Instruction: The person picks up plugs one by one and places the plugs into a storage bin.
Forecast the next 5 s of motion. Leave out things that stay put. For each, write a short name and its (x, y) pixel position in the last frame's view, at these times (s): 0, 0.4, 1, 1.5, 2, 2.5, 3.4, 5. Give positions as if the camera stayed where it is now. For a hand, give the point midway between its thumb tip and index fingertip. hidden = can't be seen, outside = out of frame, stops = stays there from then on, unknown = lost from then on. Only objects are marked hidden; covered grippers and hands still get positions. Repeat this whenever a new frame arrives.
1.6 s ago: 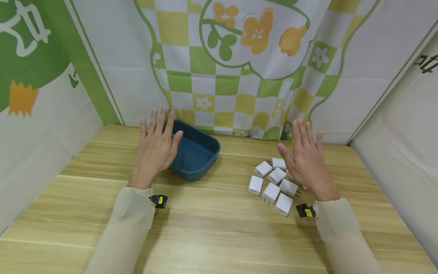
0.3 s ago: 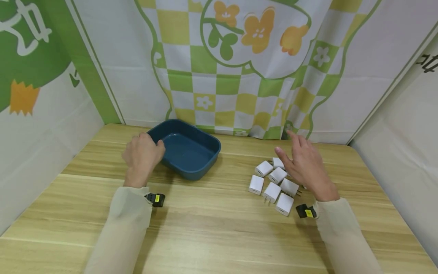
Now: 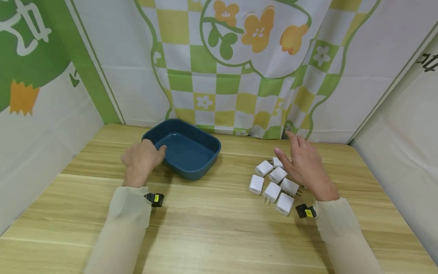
dark blue plastic storage bin: (182, 149) (182, 149) (189, 155) (201, 164) (210, 170) (213, 177) (215, 180) (216, 181)
left hand: (154, 155) (155, 158) (158, 157) (168, 159) (174, 163) (178, 166) (182, 166) (184, 166)
right hand: (274, 141) (273, 142) (273, 143) (272, 143) (272, 143) (270, 147) (255, 166) (245, 184)

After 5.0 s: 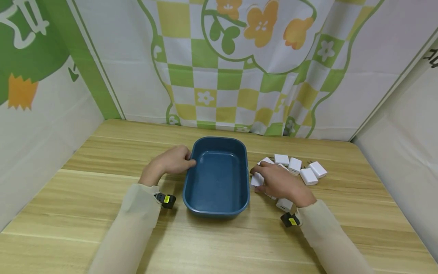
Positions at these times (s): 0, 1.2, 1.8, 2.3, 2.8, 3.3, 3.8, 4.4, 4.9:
white charger plug: (257, 180) (268, 168) (270, 164) (270, 163) (261, 164) (246, 168) (233, 170) (224, 176) (215, 184)
right hand: (246, 180) (254, 168) (257, 166) (257, 164) (248, 166) (237, 171) (225, 172) (215, 177) (208, 186)

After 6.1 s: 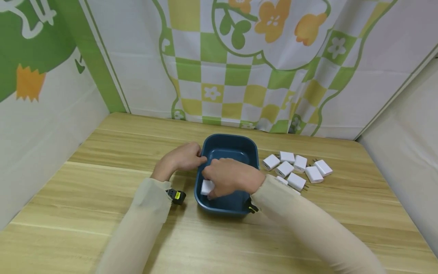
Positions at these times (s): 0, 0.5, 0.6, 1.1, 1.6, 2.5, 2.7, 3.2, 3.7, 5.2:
white charger plug: (208, 187) (208, 190) (208, 189) (209, 188) (208, 188) (209, 191) (208, 194) (207, 199) (208, 201) (212, 200)
right hand: (204, 190) (204, 192) (204, 192) (205, 190) (204, 190) (206, 188) (207, 192) (206, 196) (206, 198) (204, 180)

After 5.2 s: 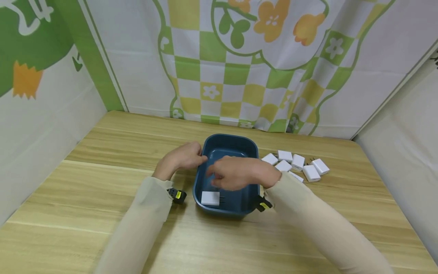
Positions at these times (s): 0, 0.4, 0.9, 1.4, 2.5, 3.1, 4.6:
right hand: (203, 178) (215, 169) (238, 164) (255, 162) (267, 178) (265, 187) (265, 178)

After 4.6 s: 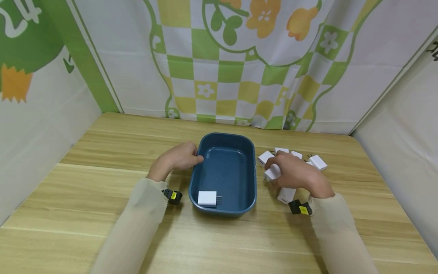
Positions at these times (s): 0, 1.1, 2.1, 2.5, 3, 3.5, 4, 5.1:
white charger plug: (272, 173) (261, 170) (235, 187) (233, 191) (233, 197) stops
right hand: (262, 176) (249, 173) (223, 189) (221, 193) (221, 199) (223, 204) stops

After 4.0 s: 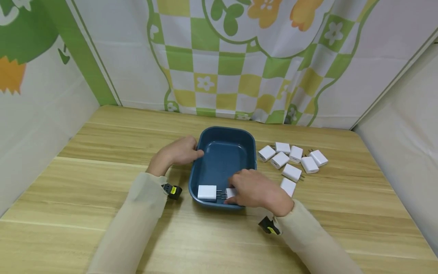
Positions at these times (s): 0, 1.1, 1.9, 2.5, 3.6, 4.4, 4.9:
right hand: (223, 198) (223, 199) (222, 199) (218, 186) (234, 170) (248, 159) (256, 155)

